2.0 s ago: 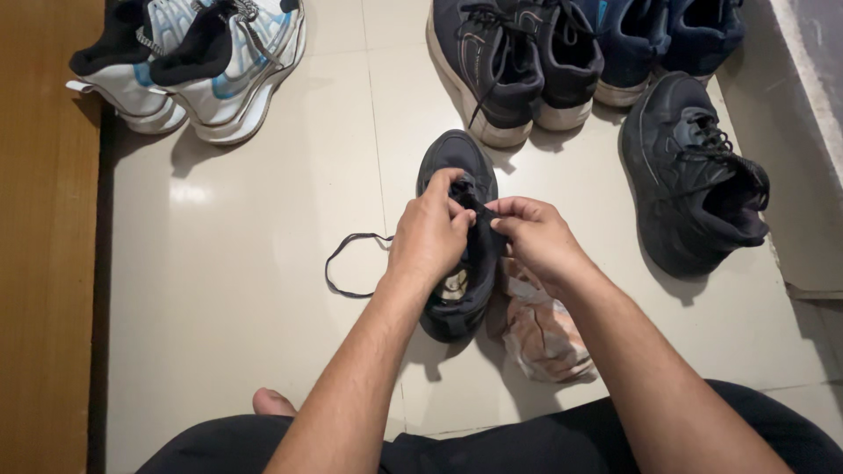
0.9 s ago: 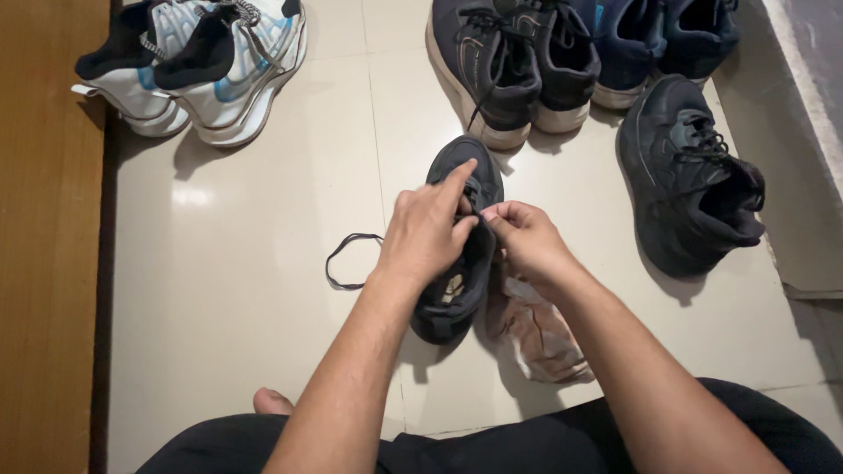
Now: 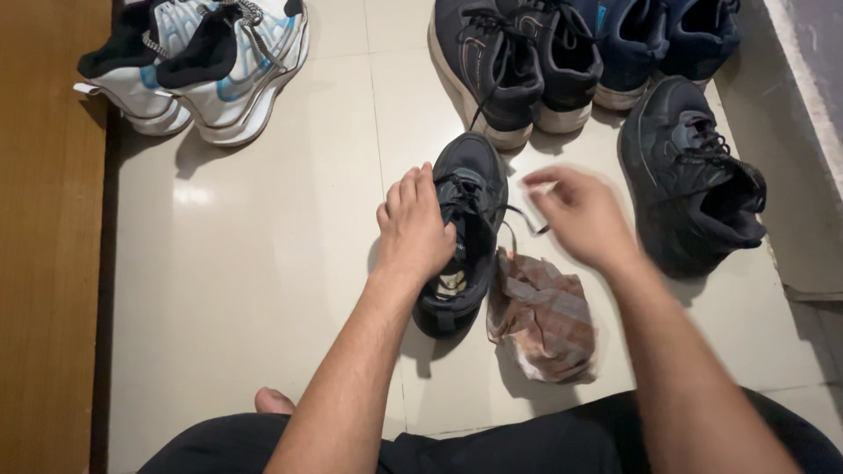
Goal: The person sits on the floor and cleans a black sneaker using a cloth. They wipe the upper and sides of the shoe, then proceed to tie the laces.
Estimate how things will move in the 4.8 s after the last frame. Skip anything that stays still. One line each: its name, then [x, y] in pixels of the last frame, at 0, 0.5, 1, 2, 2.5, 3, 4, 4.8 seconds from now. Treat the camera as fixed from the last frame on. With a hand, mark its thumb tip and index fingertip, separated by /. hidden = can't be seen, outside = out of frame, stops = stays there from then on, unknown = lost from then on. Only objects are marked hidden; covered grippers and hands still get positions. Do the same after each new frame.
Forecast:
black sneaker: [461, 237] [458, 233] [459, 232] [461, 233] [457, 234] [457, 232] [464, 237] [466, 264]
black shoelace: [507, 209] [536, 182] [497, 193] [498, 212] [530, 221] [482, 215] [483, 215] [489, 227]
left hand: [449, 228]/[422, 163] [436, 221]/[412, 165] [444, 224]/[413, 164] [437, 216]/[393, 161] [432, 213]/[389, 168] [444, 212]/[407, 171] [442, 201]/[415, 189] outside
right hand: [529, 193]/[524, 181] [625, 153]/[619, 152] [480, 219]/[477, 195] [510, 213]/[525, 212] [593, 236]/[612, 239] [492, 215]/[492, 217] [512, 233]/[516, 234] [487, 269]/[505, 252]

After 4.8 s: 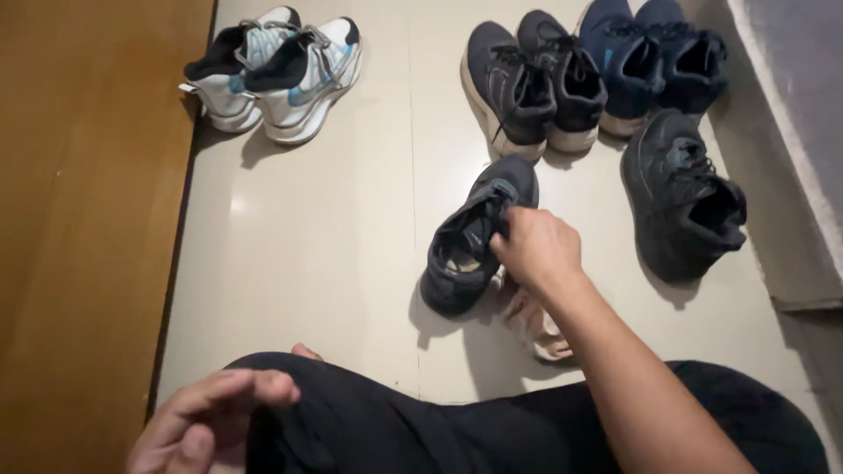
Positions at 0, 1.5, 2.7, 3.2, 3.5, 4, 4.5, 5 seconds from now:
black sneaker: [477, 237] [473, 239] [482, 241] [484, 241] [485, 242] [482, 242] [458, 237] [458, 232]
black shoelace: [498, 207] [472, 200] [478, 209] [479, 210] [479, 210] [477, 215] [512, 225] [457, 203]
left hand: [202, 414]/[250, 373] [454, 210]/[459, 202] [466, 224]/[462, 224] [467, 223]/[464, 224] [471, 225]/[468, 229] [479, 243]/[459, 209] [439, 215]/[424, 181] [449, 217]/[434, 189]
right hand: [494, 240]/[510, 230] [485, 193]/[488, 150] [493, 224]/[489, 198] [487, 233]/[487, 198] [483, 232]/[485, 199] [487, 231]/[488, 199] [581, 235]/[585, 226] [464, 216]/[466, 207]

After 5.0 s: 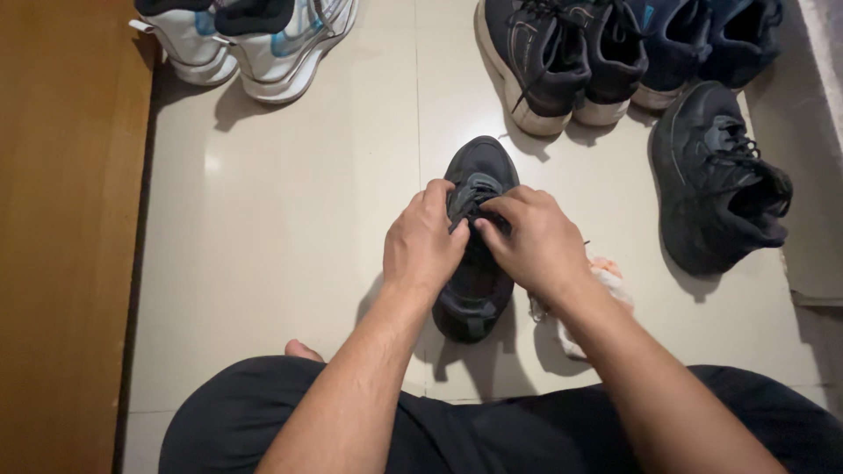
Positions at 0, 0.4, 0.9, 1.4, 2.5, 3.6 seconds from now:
black sneaker: [476, 240] [454, 226] [459, 225] [470, 231] stops
black shoelace: [476, 207] [507, 208] [474, 202] [514, 219] [515, 221] [504, 215]
left hand: [464, 221]/[447, 187] [434, 210]/[411, 175] [447, 217]/[428, 174] [450, 217]/[429, 171] [443, 212]/[422, 170] [449, 217]/[431, 174]
right hand: [484, 223]/[486, 211] [570, 216]/[574, 213] [486, 216]/[479, 202] [553, 226]/[549, 222] [547, 236]/[551, 231] [515, 208]/[516, 216]

